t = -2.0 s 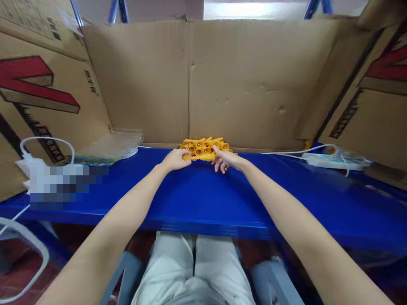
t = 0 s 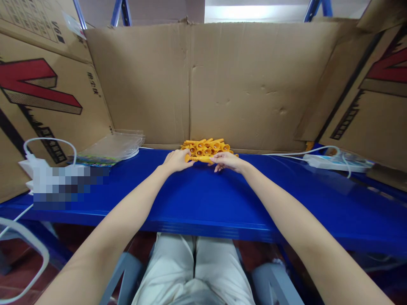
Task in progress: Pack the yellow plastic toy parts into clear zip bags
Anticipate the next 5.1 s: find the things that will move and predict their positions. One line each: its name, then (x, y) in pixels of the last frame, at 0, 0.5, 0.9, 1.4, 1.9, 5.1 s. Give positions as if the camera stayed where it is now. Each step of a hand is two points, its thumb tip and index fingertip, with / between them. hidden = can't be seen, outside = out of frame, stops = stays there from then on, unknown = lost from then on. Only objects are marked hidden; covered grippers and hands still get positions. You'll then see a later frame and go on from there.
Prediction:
yellow plastic toy part: (200, 158) (200, 157) (215, 132) (202, 141) hidden hidden
pile of yellow plastic toy parts: (207, 149) (207, 149) (207, 149) (207, 149) (207, 149) (241, 155)
left hand: (194, 162)/(190, 156) (195, 162)/(191, 156) (192, 157)/(191, 143) (186, 158)/(187, 157) (187, 159)/(187, 160) (220, 148)/(221, 151)
right hand: (208, 159)/(211, 160) (209, 154)/(211, 160) (222, 129)/(225, 126) (207, 144)/(203, 139) (207, 133)/(209, 131) (268, 161)/(264, 159)

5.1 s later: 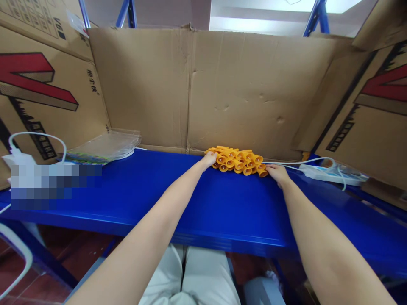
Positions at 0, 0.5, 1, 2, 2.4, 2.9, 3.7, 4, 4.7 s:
clear zip bag: hidden hidden hidden hidden (119, 136) (186, 147) (181, 160) (177, 160) (172, 160)
left hand: (217, 153)/(218, 156) (218, 152)/(218, 155) (145, 140)/(139, 135) unknown
right hand: (264, 168)/(260, 166) (273, 170)/(269, 169) (273, 170)/(269, 170) (273, 170)/(270, 169) (273, 170)/(270, 169) (273, 170)/(269, 170) (273, 170)/(269, 169) (276, 150)/(274, 146) (215, 159)/(217, 157)

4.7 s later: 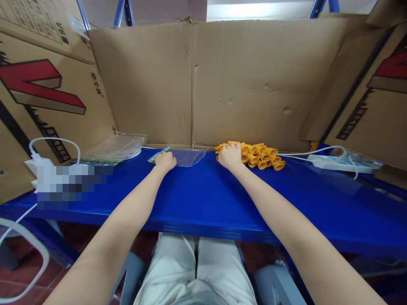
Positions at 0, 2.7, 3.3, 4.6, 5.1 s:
yellow plastic toy part: hidden (210, 147) (209, 153) (186, 162) (176, 159)
left hand: (174, 158)/(171, 159) (144, 154)/(140, 152) (191, 166)/(186, 164) (158, 157)/(163, 158) (159, 158)/(164, 158)
right hand: (221, 154)/(223, 151) (214, 152)/(216, 147) (216, 158)/(215, 151) (193, 168)/(195, 163) (183, 165)/(183, 162)

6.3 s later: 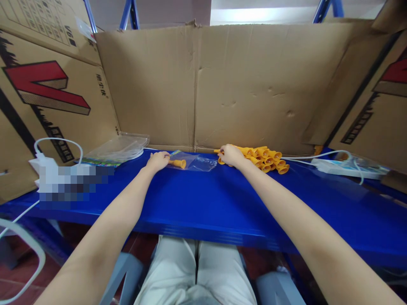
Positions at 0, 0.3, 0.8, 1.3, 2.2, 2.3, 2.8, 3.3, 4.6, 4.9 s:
yellow plastic toy part: (174, 163) (174, 163) (174, 163) (174, 163) (178, 165) (179, 166) (181, 170) (183, 171) (178, 170) (178, 170)
yellow plastic toy part: hidden (223, 153) (219, 155) (219, 155) (203, 163) (200, 164) (194, 165) (192, 162) (184, 161) (184, 161)
left hand: (167, 156)/(171, 156) (165, 156)/(168, 156) (167, 158)/(167, 155) (170, 159)/(173, 161) (174, 161)/(174, 166) (175, 162)/(174, 167) (178, 165)/(180, 163) (179, 163)/(182, 162) (174, 161)/(173, 162) (173, 162)/(170, 163)
right hand: (220, 154)/(219, 155) (220, 160)/(222, 157) (220, 159)/(221, 157) (224, 158)/(224, 156) (210, 167)/(209, 162) (207, 168)/(206, 164) (198, 170)/(198, 168) (199, 170)/(198, 162) (212, 165)/(208, 167) (227, 147)/(223, 147)

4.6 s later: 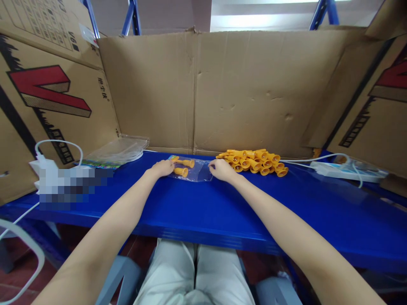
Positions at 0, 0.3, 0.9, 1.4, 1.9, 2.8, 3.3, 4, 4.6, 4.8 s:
yellow plastic toy part: hidden hidden hidden hidden (226, 139) (212, 170) (208, 171) (208, 171) (207, 167) (203, 169)
left hand: (174, 163)/(172, 164) (172, 164)/(170, 165) (171, 165)/(170, 167) (171, 160)/(176, 157) (175, 162)/(176, 160) (175, 163)/(176, 160) (179, 166)/(183, 162) (181, 165)/(184, 161) (181, 165)/(186, 164) (181, 164)/(186, 164)
right hand: (212, 167)/(207, 169) (226, 150)/(222, 149) (233, 152)/(232, 151) (236, 157)/(233, 154) (223, 139)/(231, 132) (214, 174)/(206, 171) (209, 175)/(203, 170) (216, 178)/(217, 177) (215, 171)/(213, 169) (211, 172)/(210, 170)

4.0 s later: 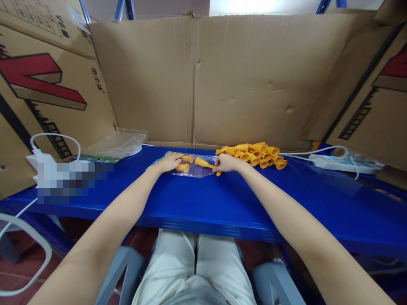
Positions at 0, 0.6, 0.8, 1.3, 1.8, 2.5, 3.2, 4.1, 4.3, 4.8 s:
yellow plastic toy part: (208, 164) (206, 160) (203, 162) (196, 159) (190, 159) (190, 159) (190, 159) hidden hidden hidden
yellow plastic toy part: hidden hidden hidden hidden hidden hidden (229, 129) (207, 158) (204, 158) (199, 160)
left hand: (180, 159)/(183, 155) (181, 159)/(185, 157) (181, 158)/(185, 158) (175, 153)/(177, 153) (174, 153)/(178, 151) (179, 155)/(180, 151) (179, 156)/(181, 151) (178, 154)/(180, 150) (178, 151)/(181, 149) (184, 153)/(179, 149)
right hand: (216, 171)/(216, 170) (214, 165)/(213, 162) (210, 165)/(210, 163) (203, 162)/(202, 158) (202, 163)/(197, 159) (227, 151)/(225, 149) (226, 131)/(224, 123) (216, 155)/(215, 152) (212, 157)/(211, 153) (203, 161)/(208, 153)

